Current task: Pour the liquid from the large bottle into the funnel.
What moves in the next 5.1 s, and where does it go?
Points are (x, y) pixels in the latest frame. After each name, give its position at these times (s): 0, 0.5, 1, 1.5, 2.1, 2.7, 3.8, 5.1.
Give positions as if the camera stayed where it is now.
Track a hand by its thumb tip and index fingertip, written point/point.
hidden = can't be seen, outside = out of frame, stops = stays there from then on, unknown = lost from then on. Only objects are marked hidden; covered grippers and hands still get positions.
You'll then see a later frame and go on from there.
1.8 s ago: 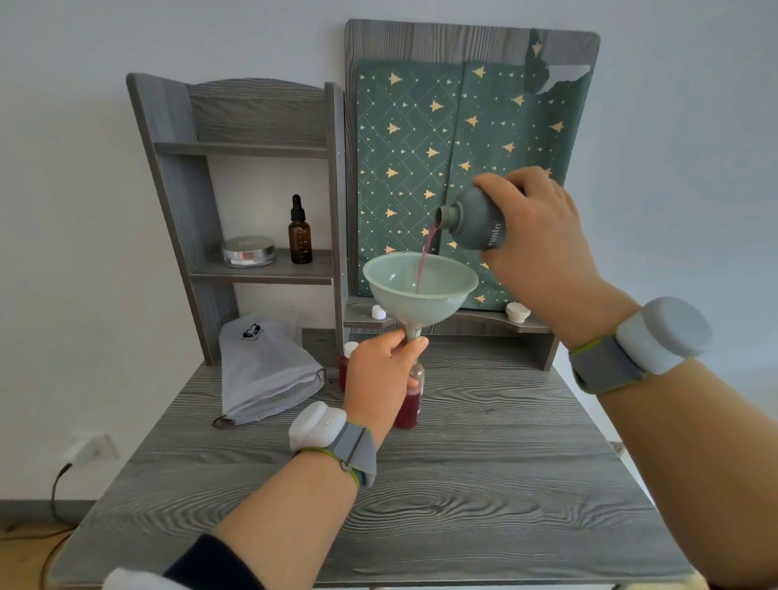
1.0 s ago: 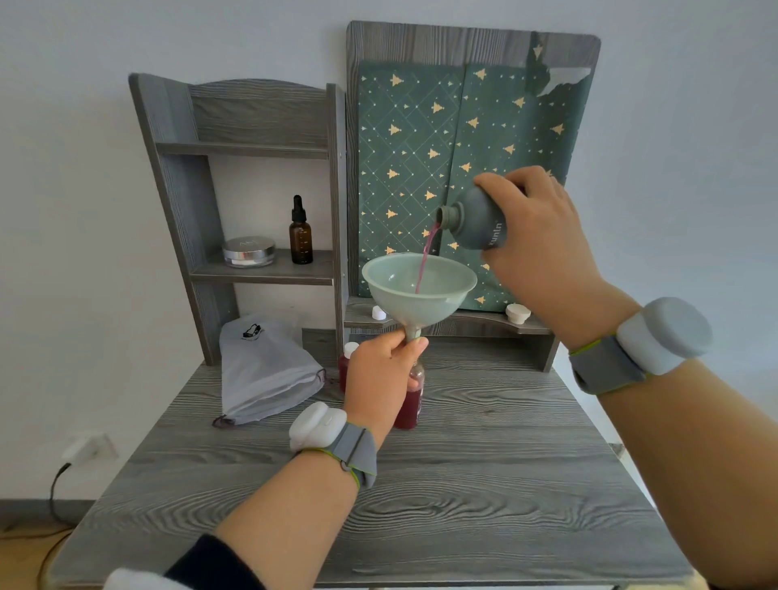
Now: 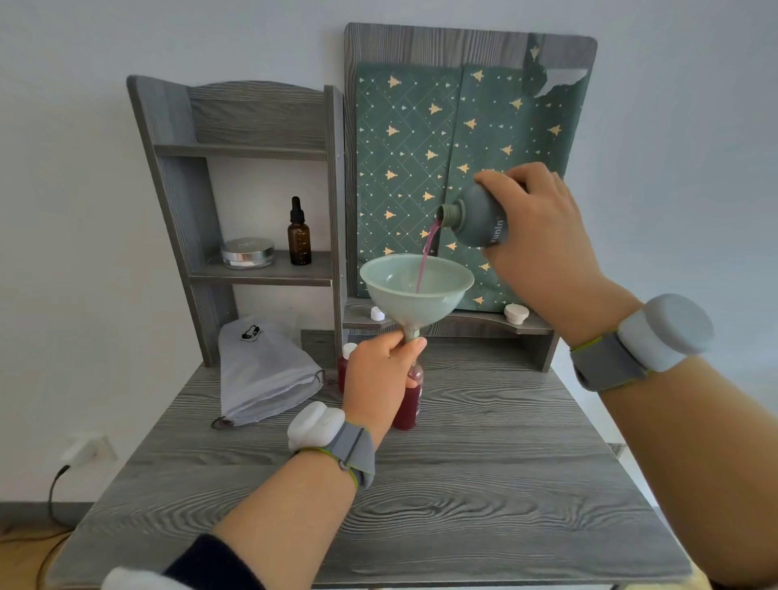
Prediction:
large gray-green bottle: (486, 215) (486, 215) (485, 216) (486, 213) (487, 214) (489, 216) (504, 359) (492, 384)
right hand: (497, 236)/(485, 177) (497, 237)/(485, 178) (499, 234)/(486, 178) (498, 232)/(486, 174) (500, 235)/(486, 177) (491, 236)/(488, 175) (476, 357)/(511, 327) (474, 302)/(491, 257)

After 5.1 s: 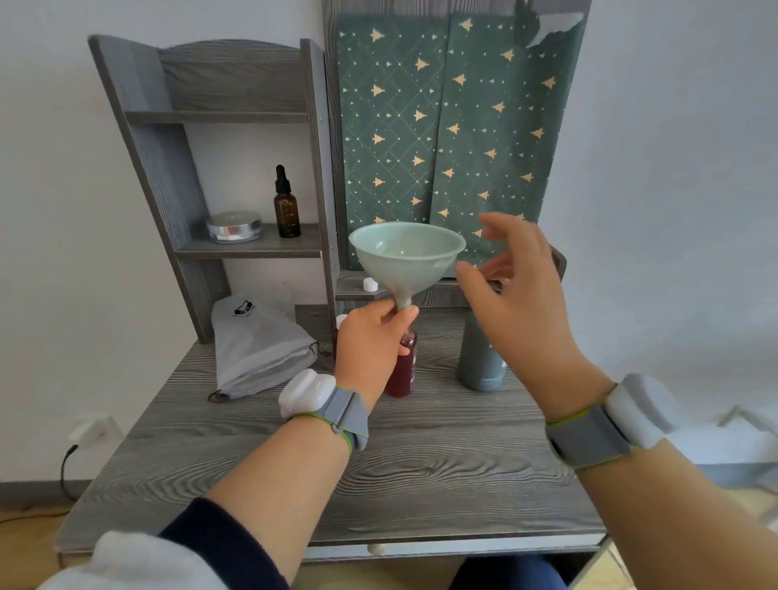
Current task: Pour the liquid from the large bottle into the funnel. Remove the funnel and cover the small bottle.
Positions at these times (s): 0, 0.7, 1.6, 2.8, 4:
pale green funnel: (406, 262) (402, 262) (408, 255) (414, 314) (415, 338)
small clear bottle: (401, 361) (400, 361) (400, 361) (378, 366) (372, 363)
left hand: (413, 304)/(420, 306) (415, 325)/(412, 301) (422, 350)/(394, 310) (396, 361)/(385, 335) (391, 357)/(378, 328)
right hand: (463, 264)/(480, 217) (434, 272)/(427, 254) (439, 270)/(436, 258) (431, 330)/(425, 330) (422, 372)/(425, 374)

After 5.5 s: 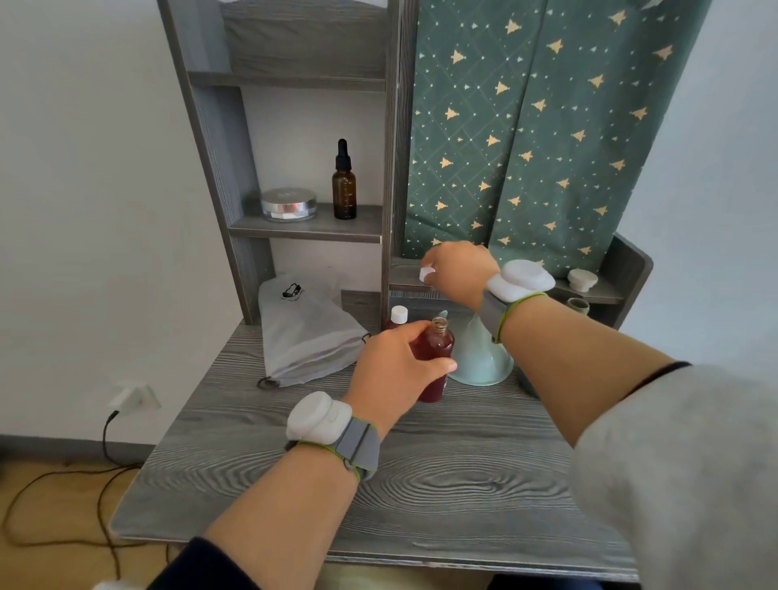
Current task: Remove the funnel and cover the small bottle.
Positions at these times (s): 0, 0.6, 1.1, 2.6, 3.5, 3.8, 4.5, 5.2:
small clear bottle: (434, 359) (443, 364) (442, 366) (448, 368) (450, 369) (449, 370) (455, 370) (456, 370)
small white cap: (427, 274) (458, 279) (449, 317) (454, 329) (455, 331) (452, 333) (462, 330) (461, 328)
left hand: (455, 362)/(446, 329) (463, 363)/(452, 331) (460, 362)/(449, 337) (468, 364)/(460, 335) (468, 365)/(464, 332) (465, 365)/(461, 344) (473, 366)/(468, 332) (473, 365)/(470, 341)
right hand: (430, 271)/(424, 270) (455, 279)/(448, 271) (450, 314)/(432, 304) (449, 318)/(434, 323) (457, 320)/(440, 322) (437, 316)/(464, 319) (467, 322)/(447, 318) (459, 325)/(453, 321)

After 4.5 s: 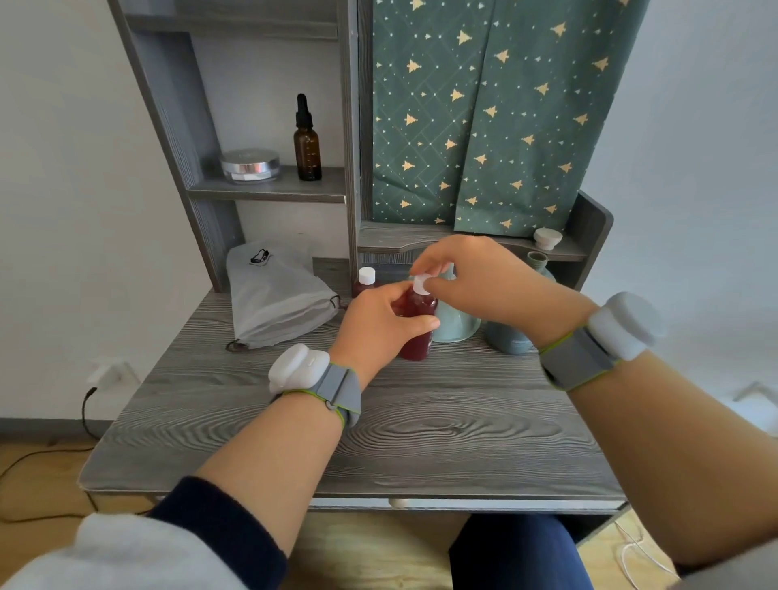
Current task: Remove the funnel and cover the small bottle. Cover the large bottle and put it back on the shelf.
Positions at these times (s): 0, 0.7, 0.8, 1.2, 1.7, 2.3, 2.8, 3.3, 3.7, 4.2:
small clear bottle: (417, 324) (418, 323) (417, 324) (419, 323) (407, 321) (360, 308) stops
small white cap: (422, 283) (422, 282) (422, 283) (423, 281) (411, 279) (359, 269) stops
left hand: (436, 321)/(432, 288) (436, 320)/(434, 297) (436, 320)/(434, 298) (436, 319)/(438, 299) (426, 316)/(421, 296) (377, 299)/(363, 272) (405, 254)/(364, 214) (562, 301)/(502, 236) (566, 309)/(515, 246) (564, 306)/(536, 259)
right hand: (427, 276)/(409, 274) (421, 280)/(416, 277) (420, 280)/(419, 277) (409, 277)/(426, 274) (400, 276)/(418, 266) (427, 279)/(432, 275) (493, 218)/(483, 218) (539, 210)/(539, 203) (538, 231)/(536, 232) (550, 222)/(542, 214)

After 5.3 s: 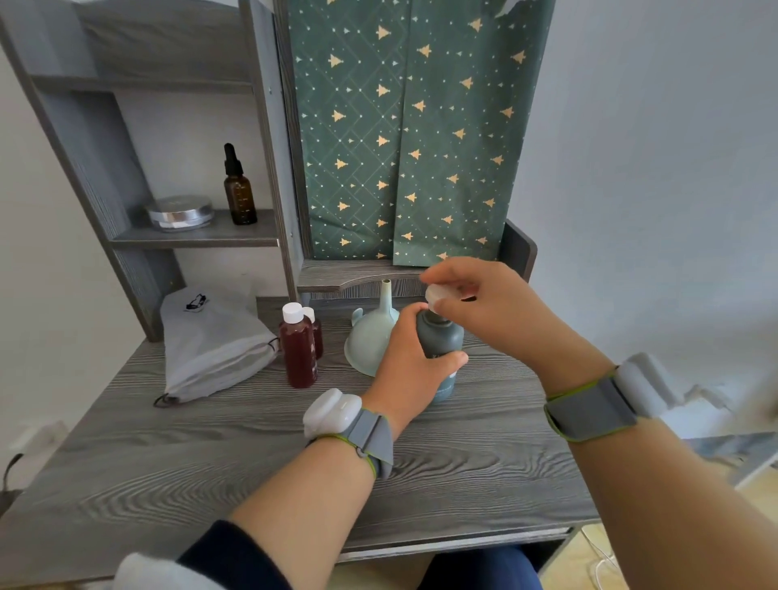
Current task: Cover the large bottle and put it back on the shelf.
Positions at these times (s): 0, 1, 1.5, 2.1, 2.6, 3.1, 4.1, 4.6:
right hand: (437, 300)/(419, 279) (431, 289)/(418, 279) (412, 296)/(445, 289) (431, 297)/(420, 293) (428, 292)/(418, 278) (410, 291)/(453, 292) (413, 282)/(449, 294) (424, 303)/(425, 292)

